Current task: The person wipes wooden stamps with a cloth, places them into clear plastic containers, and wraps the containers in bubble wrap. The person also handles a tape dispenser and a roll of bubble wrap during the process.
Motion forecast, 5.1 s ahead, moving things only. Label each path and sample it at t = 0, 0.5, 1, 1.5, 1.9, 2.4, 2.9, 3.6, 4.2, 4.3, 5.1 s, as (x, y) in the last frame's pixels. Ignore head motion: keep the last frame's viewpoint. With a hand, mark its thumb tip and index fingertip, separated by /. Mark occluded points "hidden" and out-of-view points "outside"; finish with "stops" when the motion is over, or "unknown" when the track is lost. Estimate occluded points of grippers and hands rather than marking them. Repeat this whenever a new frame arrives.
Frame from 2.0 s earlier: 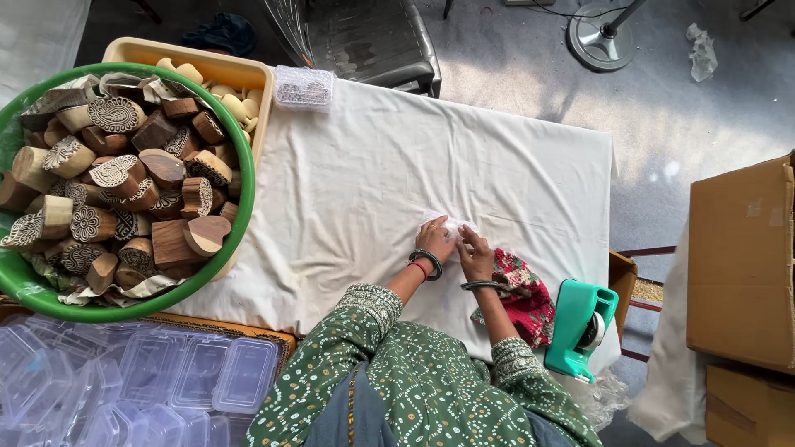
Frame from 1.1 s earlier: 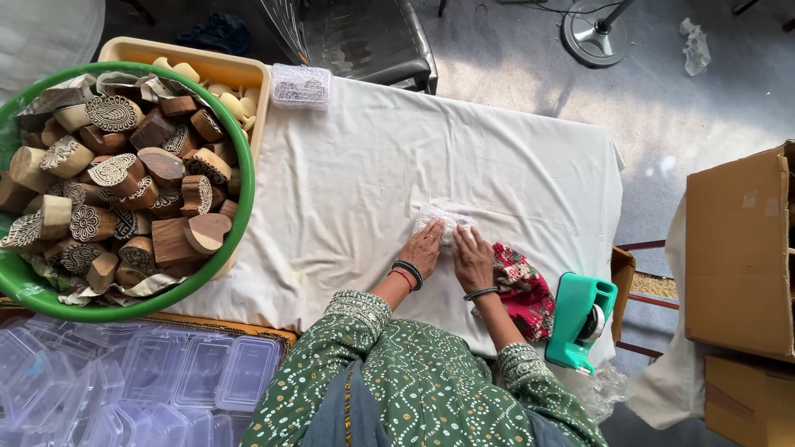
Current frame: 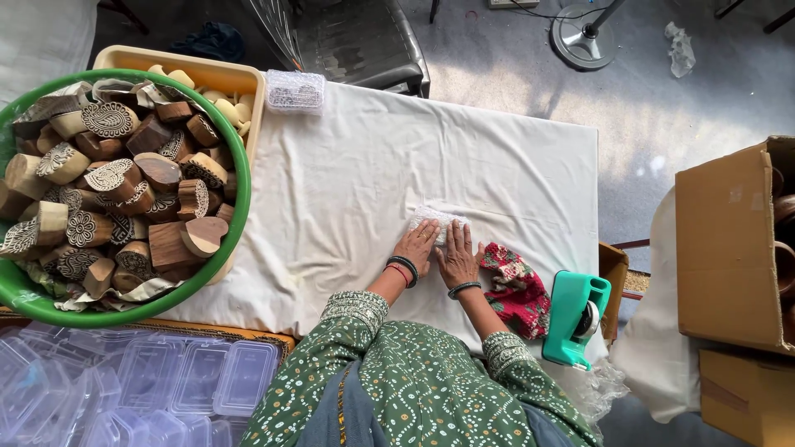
left hand: (428, 262)/(438, 225) (424, 256)/(436, 228) (427, 259)/(434, 224) (420, 259)/(439, 227) (419, 249)/(439, 227) (422, 253)/(436, 229) (423, 250)/(435, 228) (428, 263)/(442, 228) (419, 260)/(435, 228) stops
right hand: (436, 249)/(450, 224) (440, 252)/(444, 221) (430, 254)/(435, 220) (455, 239)/(450, 226) (441, 234)/(441, 224) (441, 234)/(441, 223) (446, 241)/(445, 219) (492, 248)/(495, 236) (582, 345)/(581, 345) (580, 341)/(578, 341) (573, 363)/(570, 368)

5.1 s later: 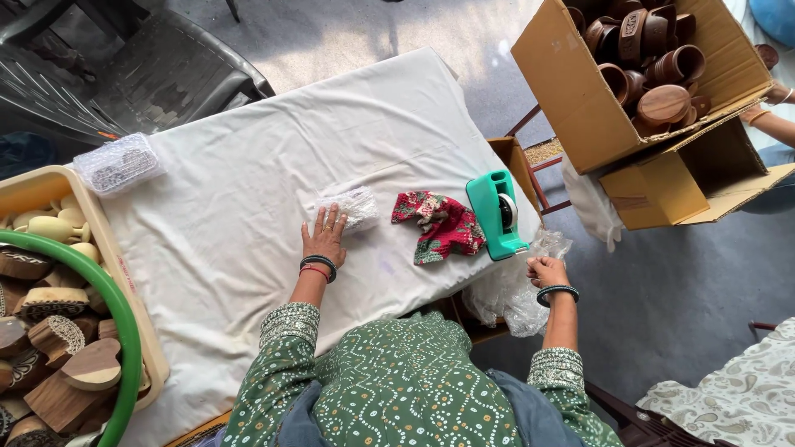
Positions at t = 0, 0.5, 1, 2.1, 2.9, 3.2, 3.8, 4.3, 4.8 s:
left hand: (344, 251)/(345, 215) (342, 243)/(351, 211) (345, 244)/(354, 212) (348, 243)/(355, 212) (347, 222)/(338, 205) (362, 246)/(357, 219) (353, 250)/(349, 219) stops
right hand: (527, 257)/(528, 262) (541, 273)/(547, 275) (368, 204)/(374, 208) (353, 202)/(380, 168) (371, 210)/(387, 190) (374, 215)/(389, 192) (527, 237)/(530, 236) (525, 234)/(525, 236) (528, 251)/(529, 253)

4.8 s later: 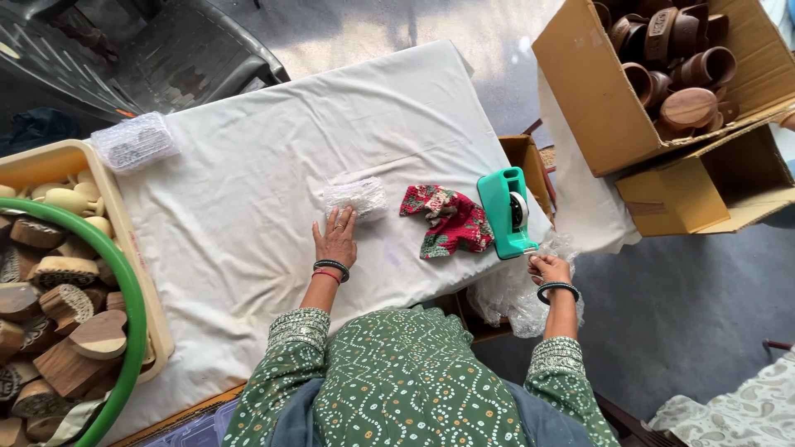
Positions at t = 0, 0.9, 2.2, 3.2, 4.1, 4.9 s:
left hand: (353, 243)/(354, 211) (359, 243)/(364, 212) (359, 245)/(363, 214) (358, 243)/(364, 214) (364, 248)/(362, 215) (343, 222)/(334, 224)
right hand: (533, 257)/(533, 260) (368, 199)/(371, 197) (358, 206)/(382, 186) (369, 197)/(374, 194) (377, 211)/(399, 180) (392, 224)/(382, 209)

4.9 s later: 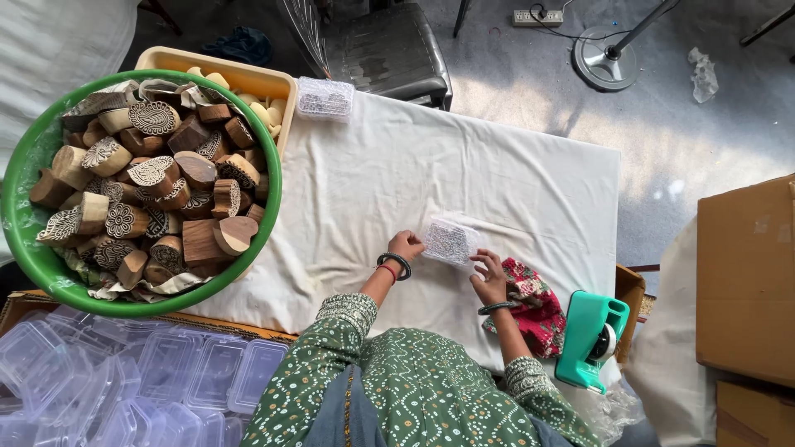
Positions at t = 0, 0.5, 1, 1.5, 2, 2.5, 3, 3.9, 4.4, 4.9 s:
bubble-wrapped clear plastic container: (451, 242) (449, 243) (439, 244) (400, 235) (416, 124) (406, 117) (396, 118) (388, 112) stops
left hand: (428, 246)/(418, 243) (431, 243)/(422, 227) (428, 240)/(416, 223) (382, 226)/(375, 223) (393, 267)/(396, 280) (388, 266)/(393, 281) (388, 266)/(391, 285) (381, 252)/(385, 270) (338, 210)/(316, 199) (268, 220)/(228, 197)
right hand: (472, 273)/(471, 255) (463, 252)/(474, 247) (459, 251)/(463, 247) (427, 230)/(424, 233) (439, 131)/(439, 139) (428, 119)/(431, 130) (416, 121)/(423, 130) (425, 212)/(425, 201) (456, 286)/(463, 270) (466, 287)/(468, 271)

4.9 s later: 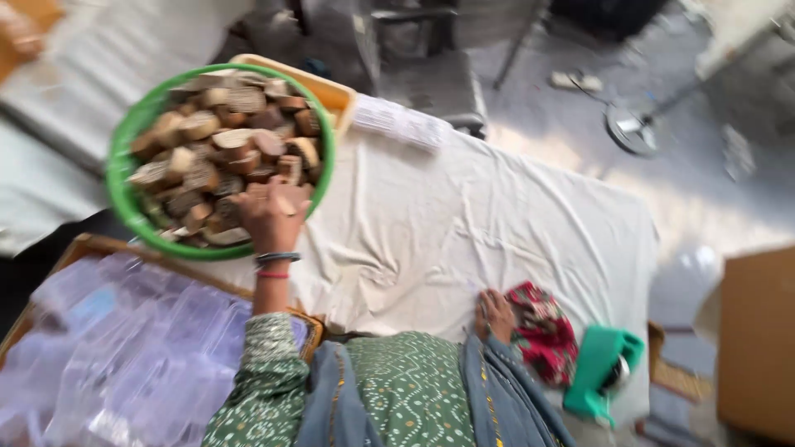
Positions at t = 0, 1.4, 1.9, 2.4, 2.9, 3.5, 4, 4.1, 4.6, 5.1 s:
red floral cloth: (543, 330) (470, 287) (479, 296) (491, 289) (477, 287) (484, 289) (471, 286) (470, 284) (470, 273) (463, 278)
heart-shaped carved wooden stamp: (286, 202) (485, 246) (467, 240) (483, 261) (487, 251) (474, 258) (475, 241) (476, 242) (475, 251) (467, 243)
left hand: (307, 205)/(277, 178) (472, 228)/(490, 238) (452, 220)/(473, 233) (494, 263)/(490, 284) (471, 237)/(478, 243) (479, 244)/(486, 248) (466, 225)/(472, 229) (467, 224)/(475, 230) (468, 231)/(482, 234) (452, 229)/(462, 219)
right hand: (478, 306)/(483, 291) (477, 258)/(476, 249) (494, 268)/(497, 262) (487, 247)/(479, 246) (498, 259)/(505, 250) (492, 261)/(497, 253) (477, 266)/(484, 245) (481, 264)/(487, 245) (474, 253)/(486, 234) (466, 272)/(464, 252)

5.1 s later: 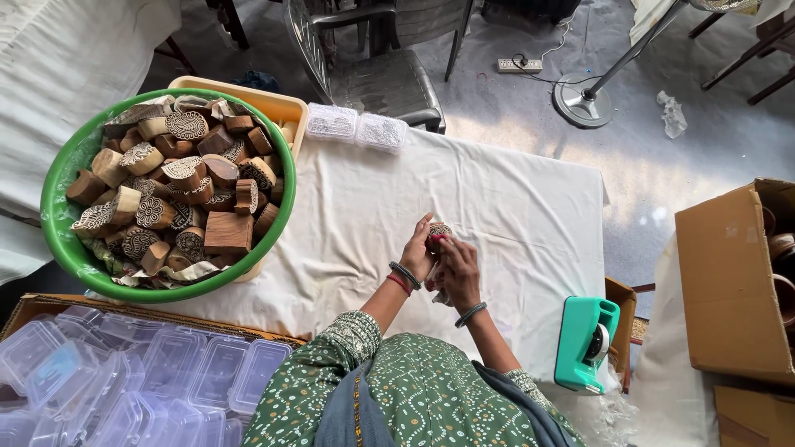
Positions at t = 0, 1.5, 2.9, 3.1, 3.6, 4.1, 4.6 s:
red floral cloth: (440, 268) (445, 274) (450, 268) (446, 266) (449, 267) (445, 270) (448, 246)
left hand: (423, 223)/(431, 212) (448, 233)/(449, 230) (447, 236)/(446, 237) (442, 230)/(440, 236) (447, 228)/(455, 246) (421, 220)/(442, 234) (433, 213)/(449, 224)
right hand: (442, 262)/(437, 242) (448, 247)/(465, 231) (466, 240)/(472, 225) (443, 253)/(457, 230) (445, 242)/(447, 228) (449, 254)/(456, 227) (452, 241)/(454, 216)

